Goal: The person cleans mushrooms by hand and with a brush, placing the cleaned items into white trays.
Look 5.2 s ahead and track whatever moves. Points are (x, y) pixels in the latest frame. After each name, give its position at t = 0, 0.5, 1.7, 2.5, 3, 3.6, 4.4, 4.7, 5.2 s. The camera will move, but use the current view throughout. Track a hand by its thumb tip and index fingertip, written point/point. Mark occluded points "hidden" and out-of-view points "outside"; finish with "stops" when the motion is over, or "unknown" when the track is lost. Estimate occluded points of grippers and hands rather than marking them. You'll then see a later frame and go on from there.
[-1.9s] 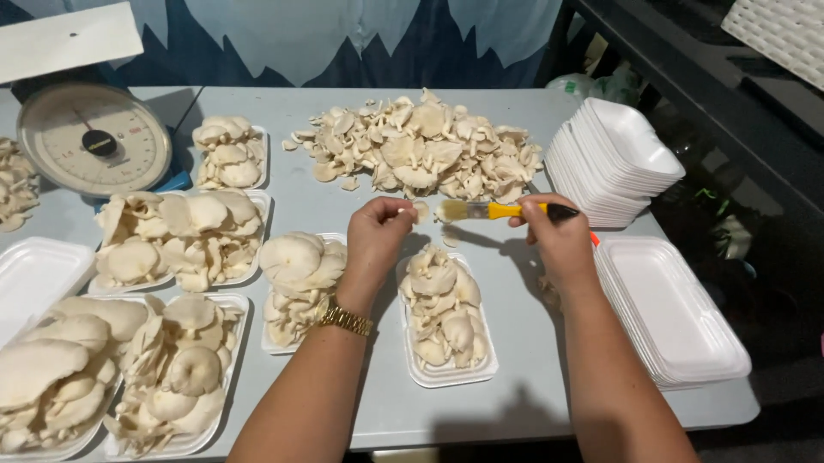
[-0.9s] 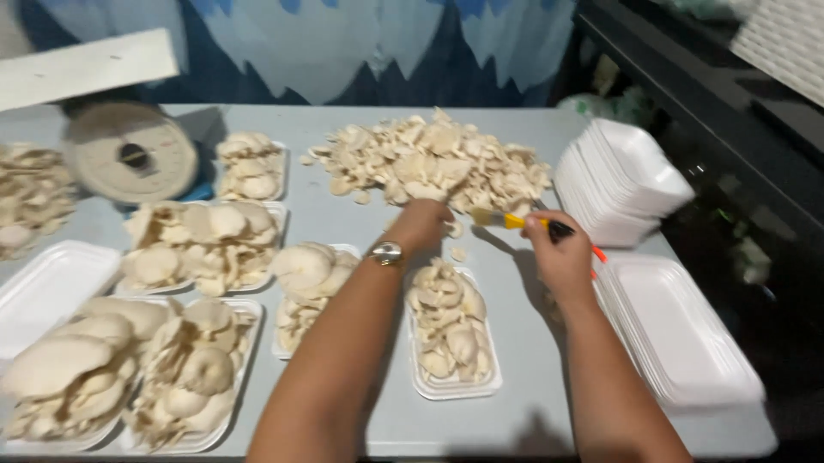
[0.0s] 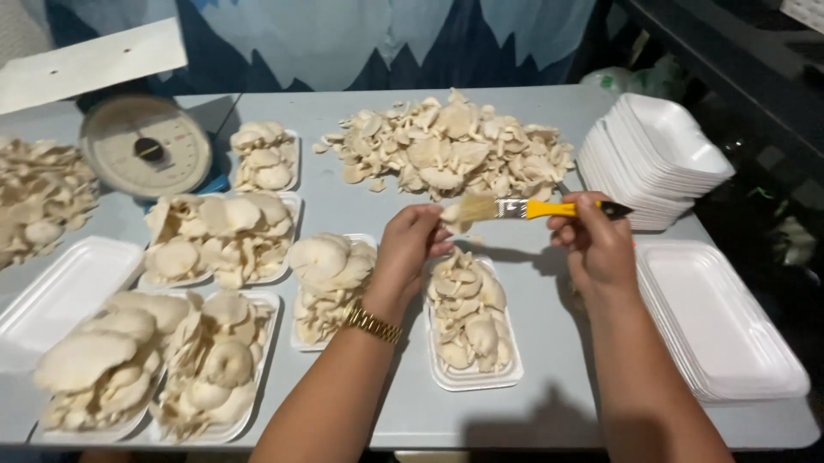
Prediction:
yellow-handled paintbrush: (538, 208) (561, 205) (531, 217) (545, 216) (554, 210) (543, 209) (559, 206) (564, 205) (595, 193)
tiny mushroom piece: (475, 239) (475, 239) (475, 239) (475, 239) (475, 239) (469, 206) hidden hidden hidden
left hand: (434, 210)/(441, 213) (431, 213)/(438, 215) (440, 215)/(450, 211) (459, 232)/(462, 232) (469, 237)/(474, 231) (463, 215)/(467, 211) (487, 290)/(489, 292) (490, 316)/(480, 320) (501, 286)/(504, 276)
right hand: (583, 197)/(570, 199) (597, 193)/(588, 195) (565, 201)/(555, 205) (559, 207)/(554, 206) (568, 202)/(564, 201) (570, 199)/(564, 199) (589, 194)/(580, 198) (596, 193)/(586, 197) (631, 187)/(620, 192)

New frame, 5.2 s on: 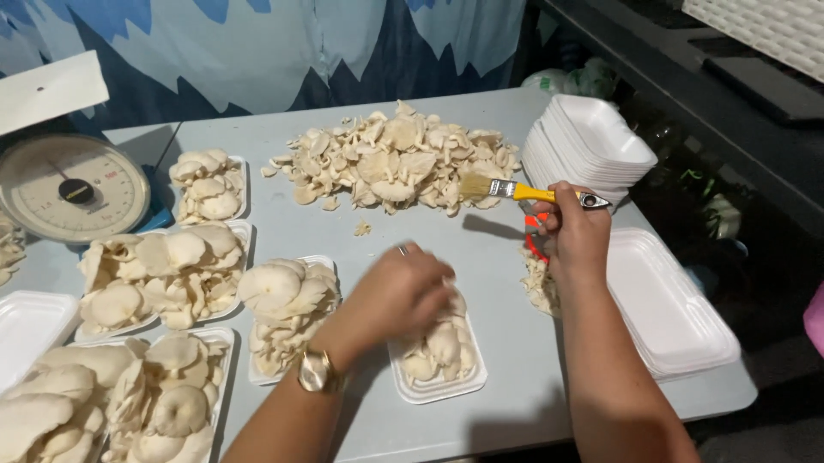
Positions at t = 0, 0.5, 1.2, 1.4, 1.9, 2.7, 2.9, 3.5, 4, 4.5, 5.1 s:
yellow-handled paintbrush: (530, 193) (534, 188) (511, 189) (479, 210) (465, 223) (503, 206) (507, 205) (533, 192) (526, 193) (497, 200) (460, 222)
large fan-shaped oyster mushroom: (397, 168) (409, 163) (402, 155) (408, 188) (401, 223) (431, 288) (436, 290) (422, 291) stops
small oyster mushroom cluster: hidden hidden hidden hidden hidden hidden hidden hidden (448, 187) (389, 191) (365, 238)
left hand: (447, 294)/(451, 283) (407, 175)/(408, 166) (397, 178)/(404, 184) (400, 220)/(406, 224) (384, 239)/(385, 221) (420, 331)/(440, 312) (436, 324)/(438, 313) (446, 212)/(450, 208) (440, 201)/(439, 194) (379, 208)/(374, 189) (391, 262)/(363, 215)
right hand: (561, 184)/(553, 190) (559, 180)/(552, 185) (548, 184)/(537, 185) (510, 198)/(501, 200) (496, 210)/(488, 212) (527, 196)/(520, 199) (532, 194)/(525, 198) (556, 188)/(549, 191) (548, 188)/(542, 190) (531, 195)/(520, 195) (491, 216)/(481, 213)

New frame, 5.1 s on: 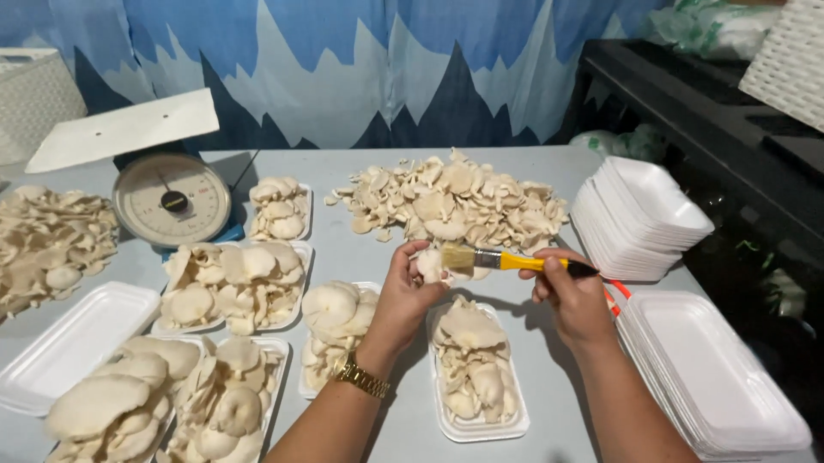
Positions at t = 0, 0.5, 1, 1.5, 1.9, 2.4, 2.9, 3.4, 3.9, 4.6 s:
yellow-handled paintbrush: (516, 261) (549, 255) (531, 259) (537, 256) (534, 258) (519, 270) (560, 255) (554, 254) (555, 252) (571, 247)
small oyster mushroom cluster: (430, 265) (441, 261) (441, 264) (448, 262) (451, 264) (443, 260) (456, 360) (488, 365) stops
left hand: (452, 290)/(429, 244) (434, 280)/(419, 244) (445, 278)/(438, 263) (440, 272)/(440, 264) (435, 271)/(441, 261) (429, 270)/(437, 265) (459, 359)/(461, 357) (481, 380)/(478, 378) (466, 368)/(468, 353) (471, 262)/(478, 266)
right hand: (549, 259)/(538, 254) (577, 247)/(568, 250) (563, 248)/(550, 252) (568, 247)/(558, 251) (564, 251)/(554, 249) (549, 258)/(537, 257) (588, 249)/(583, 252) (581, 246)/(573, 246) (580, 244)/(573, 246) (594, 241)/(589, 243)

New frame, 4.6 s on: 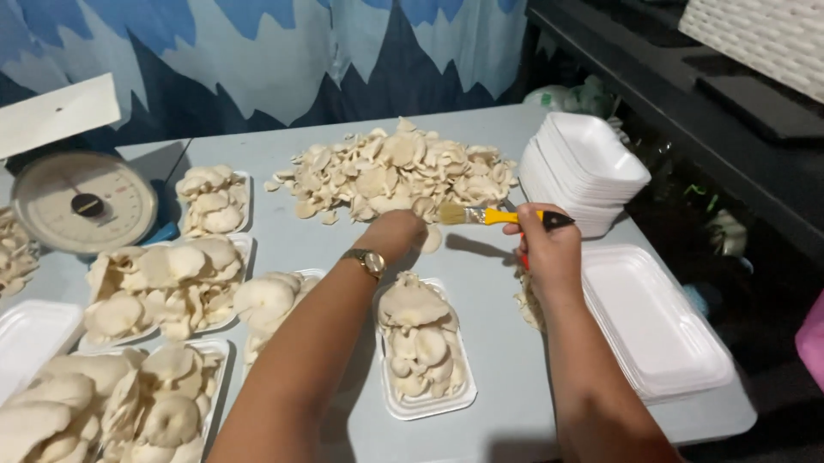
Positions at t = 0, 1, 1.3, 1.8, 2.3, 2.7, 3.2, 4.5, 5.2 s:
yellow-handled paintbrush: (502, 216) (491, 214) (454, 235) (490, 217) (488, 218) (490, 217) (501, 213) (503, 212) (492, 223)
smooth oval oyster mushroom: (429, 238) (391, 235) (386, 231) (423, 287) (421, 325) (430, 330) (430, 329) (417, 329) (417, 329)
left hand: (413, 239)/(422, 242) (373, 253)/(383, 248) (372, 250)/(385, 244) (409, 316)/(418, 306) (415, 353)/(415, 343) (419, 343)/(427, 336) (424, 338)/(430, 328) (418, 207)/(420, 208) (381, 256)/(388, 243)
right hand: (523, 207)/(520, 209) (518, 208)/(512, 211) (483, 224)/(476, 225) (517, 208)/(511, 210) (515, 208)/(509, 212) (517, 208)/(511, 211) (529, 205)/(522, 208) (531, 205)/(524, 208) (529, 210)/(514, 212)

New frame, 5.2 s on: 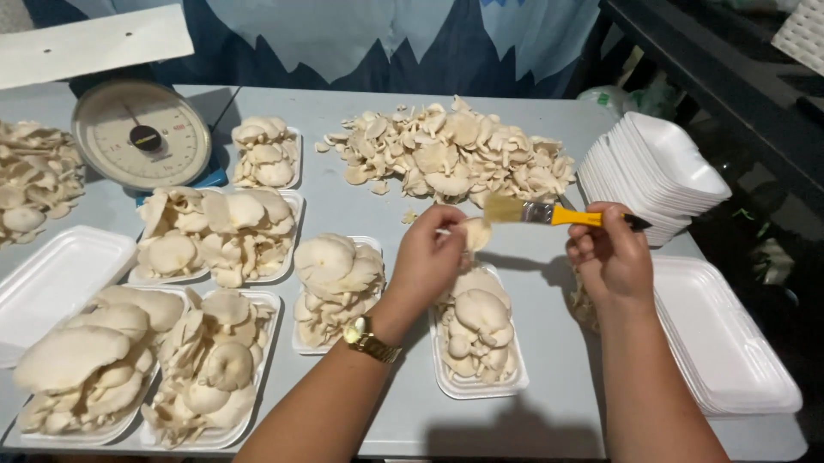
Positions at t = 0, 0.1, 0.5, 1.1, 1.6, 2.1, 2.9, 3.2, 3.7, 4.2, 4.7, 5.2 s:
yellow-handled paintbrush: (568, 216) (556, 225) (533, 229) (527, 232) (535, 225) (548, 221) (549, 215) (534, 226) (575, 209) (586, 207) (588, 206) (605, 203)
small yellowish oyster mushroom: (474, 234) (465, 238) (455, 234) (457, 228) (455, 225) (441, 222) (455, 228) (451, 228) (483, 246) (494, 261) (505, 275) (507, 265)
left hand: (461, 233)/(467, 221) (454, 235)/(462, 225) (457, 240)/(460, 213) (457, 247)/(450, 214) (454, 248)/(447, 221) (433, 226)/(437, 215) (450, 237)/(439, 219) (456, 242)/(450, 224) (486, 255)/(490, 224) (507, 277)/(503, 280) (513, 277)/(507, 277) (491, 220)/(493, 219)
right hand: (613, 208)/(594, 207) (599, 214)/(579, 215) (573, 219)/(557, 219) (564, 220)/(552, 220) (574, 217)/(561, 217) (586, 212)/(572, 214) (587, 211)/(574, 209) (573, 216)/(561, 215) (609, 204)/(600, 205) (619, 202)/(607, 204) (621, 201)/(606, 204) (636, 203)/(624, 203)

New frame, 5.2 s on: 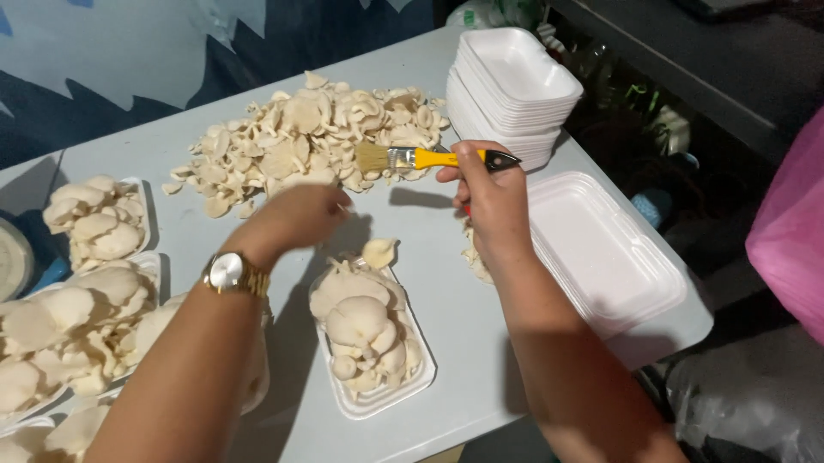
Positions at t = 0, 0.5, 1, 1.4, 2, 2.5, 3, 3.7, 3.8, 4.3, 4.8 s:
yellow-handled paintbrush: (434, 158) (436, 155) (437, 155) (441, 151) (443, 152) (434, 155) (425, 164) (409, 169) (400, 177) (397, 185) (350, 229)
round-capped oyster mushroom: hidden hidden hidden hidden hidden hidden hidden (292, 203) (288, 213) (280, 228) (277, 224)
left hand: (339, 215)/(349, 209) (373, 253)/(381, 238) (363, 268)/(374, 264) (362, 275)/(373, 271) (339, 210)/(347, 212) (259, 109)/(261, 96) (294, 124)/(290, 116) (288, 229)/(301, 221) (285, 239)/(297, 226) (271, 254)/(281, 238) (278, 254)/(274, 242)
right hand: (461, 148)/(455, 151) (462, 146)/(456, 150) (462, 144)/(456, 148) (469, 143)/(462, 147) (471, 143)/(466, 144) (461, 147)/(459, 150) (449, 155)/(444, 157) (448, 157)/(436, 161) (439, 161)/(425, 166) (425, 175)/(419, 175) (373, 224)/(369, 217)

